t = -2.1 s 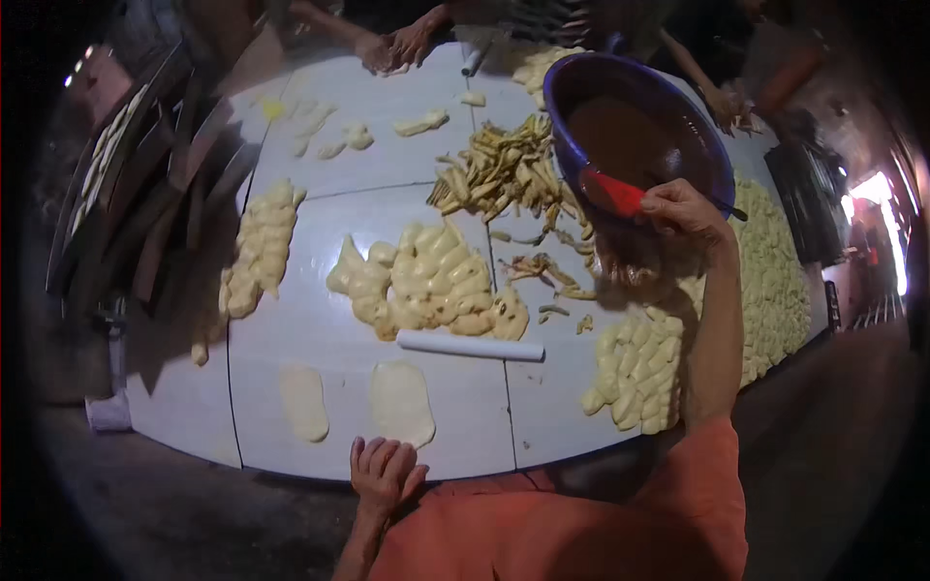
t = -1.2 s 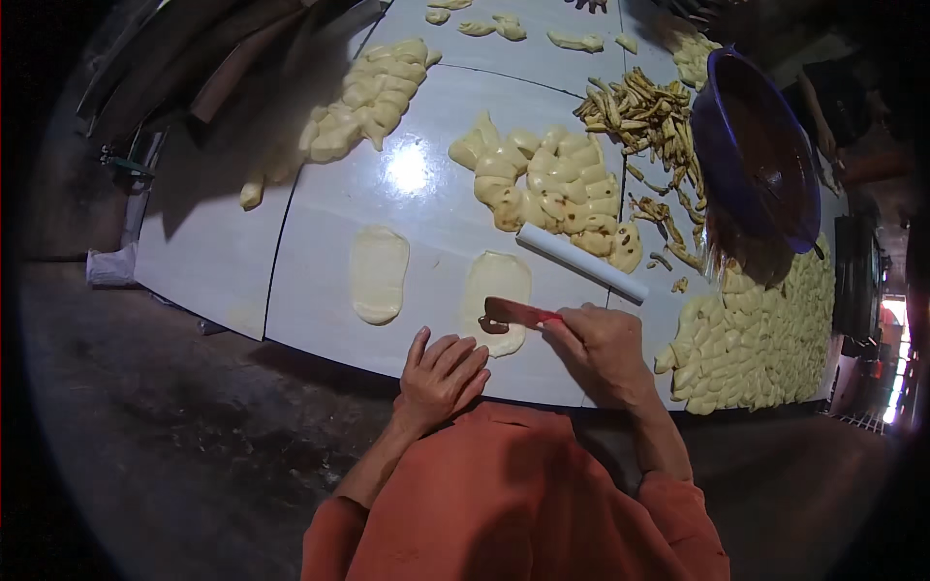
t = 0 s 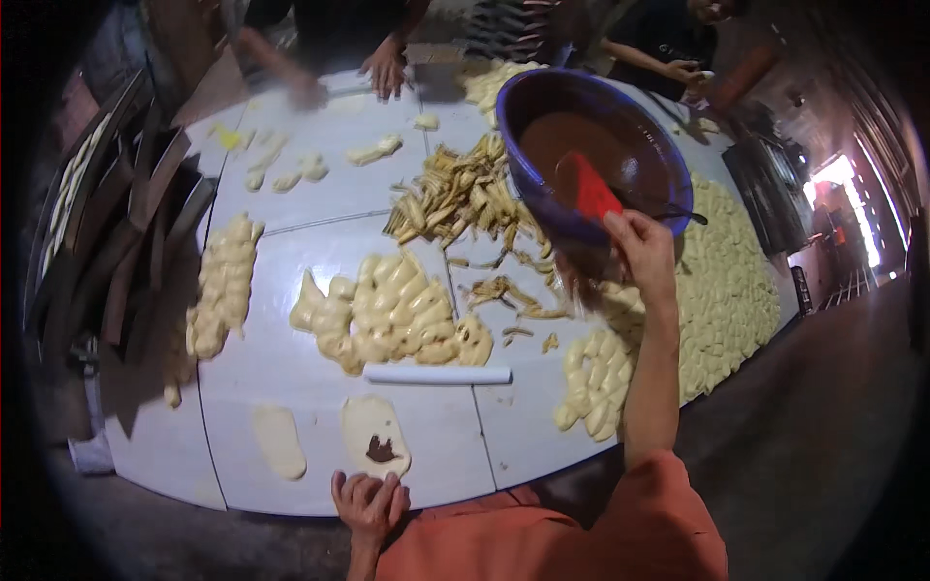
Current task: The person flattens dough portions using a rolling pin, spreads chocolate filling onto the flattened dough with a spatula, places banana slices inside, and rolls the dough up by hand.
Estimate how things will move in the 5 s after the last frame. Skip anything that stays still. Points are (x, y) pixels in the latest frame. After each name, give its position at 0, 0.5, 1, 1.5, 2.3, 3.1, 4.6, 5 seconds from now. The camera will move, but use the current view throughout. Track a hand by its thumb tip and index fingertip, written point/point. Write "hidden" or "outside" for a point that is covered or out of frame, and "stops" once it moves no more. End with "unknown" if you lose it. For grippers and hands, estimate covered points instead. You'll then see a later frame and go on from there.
red spatula: (599, 199) (595, 201) (605, 199) (506, 287) (323, 437) (341, 438) (605, 297) (605, 297)
left hand: (398, 486)/(393, 475) (395, 487)/(386, 478) (394, 485)/(386, 473) (381, 485)/(368, 472) (336, 491)/(310, 464) (331, 490)/(317, 470) (319, 491)/(290, 468) (315, 492)/(291, 469)
right hand: (606, 215)/(603, 228) (601, 204)/(609, 209) (616, 200)/(623, 211) (512, 291)/(516, 298) (339, 446)/(340, 439) (352, 449)/(357, 440) (553, 260)/(563, 245) (541, 240)/(548, 239)

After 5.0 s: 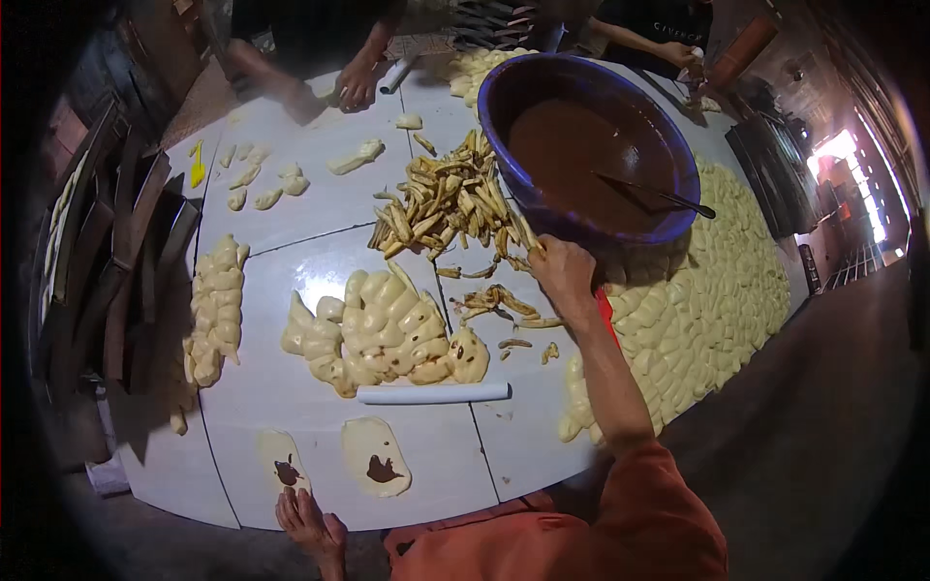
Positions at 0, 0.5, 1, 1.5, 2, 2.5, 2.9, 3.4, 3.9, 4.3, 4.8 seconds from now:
pale banana slice: hidden (512, 279) (508, 278) (502, 274) (514, 261) (402, 434) (393, 467) (395, 469) hidden hidden hidden
right hand: (537, 242)/(544, 240) (532, 273)/(533, 289) (522, 282)/(528, 274) (520, 276)/(525, 273) (524, 265)/(524, 266) (418, 435)/(419, 427) (412, 468)/(407, 455) (421, 482)/(414, 468) (420, 464)/(422, 453) (416, 458)/(408, 444) (405, 435)/(410, 428)

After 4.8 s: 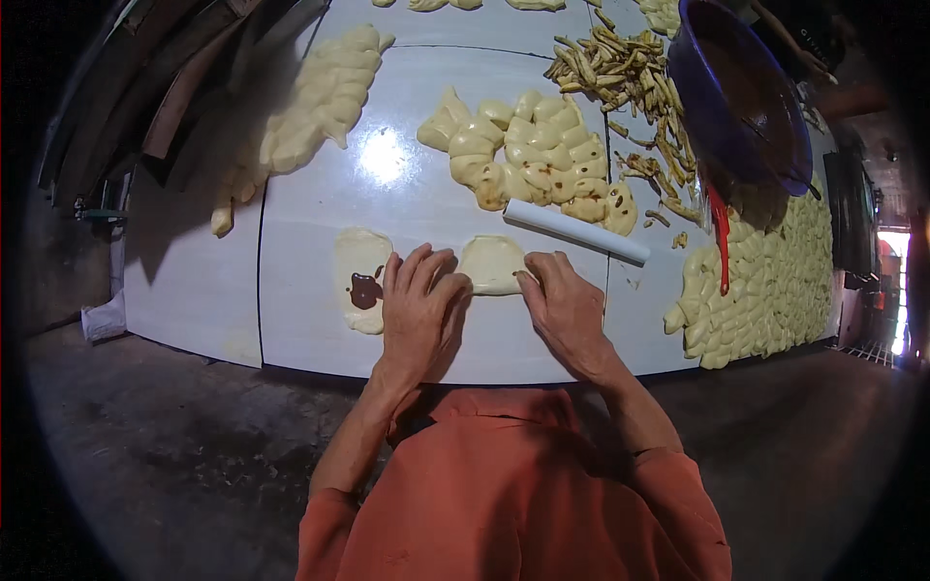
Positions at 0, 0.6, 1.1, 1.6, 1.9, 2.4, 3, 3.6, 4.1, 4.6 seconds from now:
wide flattened dough piece: (493, 269) (498, 265) (494, 259) (497, 251) (494, 248) (491, 243) (530, 304) stops
browned banana slice: hidden hidden hidden hidden hidden hidden hidden (653, 177) (626, 171) (629, 173)
left hand: (468, 293)/(463, 278) (485, 286)/(479, 234) (467, 285)/(477, 263) (462, 272)/(467, 251) (466, 261)/(471, 238) (473, 256)/(477, 234) (501, 322)/(508, 289) (599, 152)/(604, 142) (596, 136)/(593, 128) (600, 135)/(599, 127)
right hand: (523, 277)/(531, 271) (508, 294)/(516, 235) (520, 277)/(523, 251) (523, 267)/(523, 241) (520, 262)/(517, 236) (508, 259)/(503, 233) (617, 243)/(622, 227) (660, 194)/(661, 188) (641, 187)/(641, 182) (633, 175)/(634, 168)

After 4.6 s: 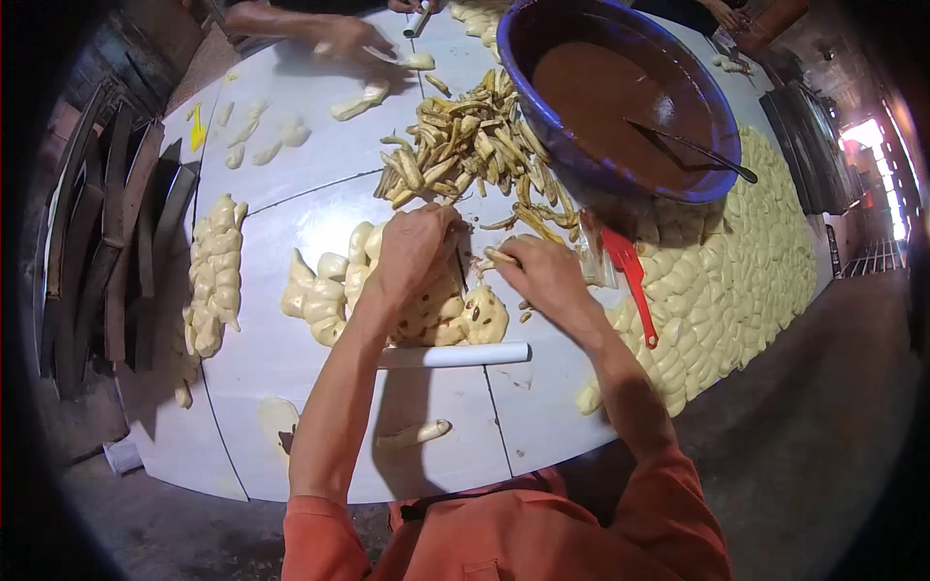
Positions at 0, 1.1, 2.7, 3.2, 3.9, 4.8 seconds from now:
browned banana slice: (500, 257) (528, 253) (308, 442) hidden hidden hidden
left hand: (456, 230)/(455, 218) (459, 260)/(462, 242) (308, 463)/(301, 456) (294, 447)/(287, 433) (301, 449)/(291, 439) (281, 436)/(273, 420)
right hand: (502, 260)/(506, 247) (539, 266)/(536, 256) (332, 460)/(322, 448) (324, 443)/(311, 428) (312, 443)/(307, 431) (317, 427)/(312, 405)

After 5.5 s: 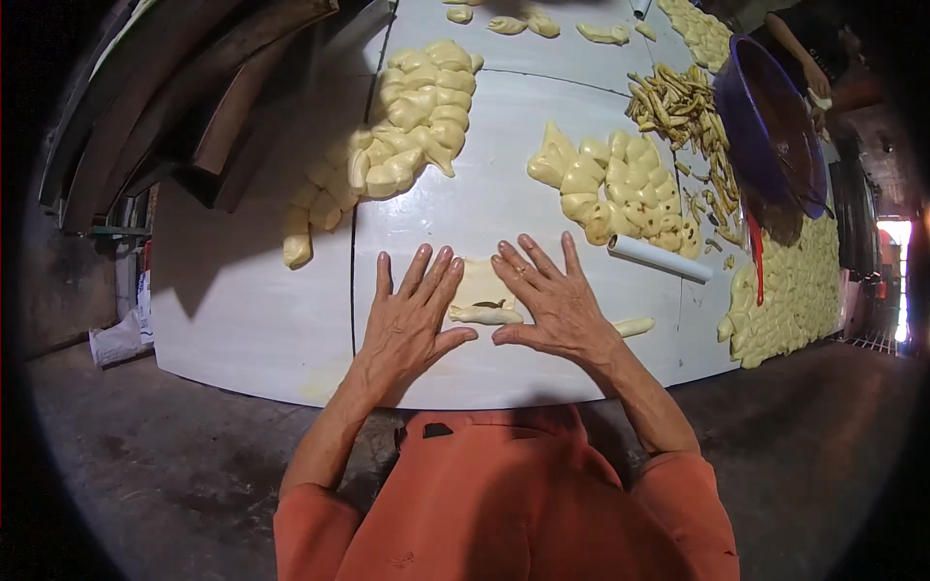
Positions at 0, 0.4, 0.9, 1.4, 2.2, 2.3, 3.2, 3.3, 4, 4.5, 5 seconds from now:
wide flattened dough piece: (632, 327) (632, 327) (632, 327) (632, 327) (632, 327) (632, 327) (632, 327) (632, 327) (617, 320) (619, 315) (618, 311)
narrow flattened dough piece: (484, 295) (485, 293) (483, 284) (479, 281) (474, 259) (479, 260) (622, 308) (620, 302) (613, 299) stops
left hand: (476, 331)/(456, 257) (474, 333)/(462, 268) (460, 311)/(459, 293) (457, 303)/(458, 285) (453, 266)/(453, 243) (452, 270)/(454, 245) (606, 316)/(605, 303) (601, 310)/(600, 299) (589, 328)/(592, 317) (589, 316)/(595, 297) (587, 307)/(588, 292)
right hand: (494, 337)/(499, 254) (495, 331)/(500, 251) (508, 315)/(506, 290) (508, 302)/(504, 278) (502, 266)/(500, 239) (502, 269)/(500, 239) (647, 305)/(643, 291) (642, 305)/(639, 290) (630, 329)/(631, 312) (633, 324)/(636, 302) (634, 309)/(637, 287)

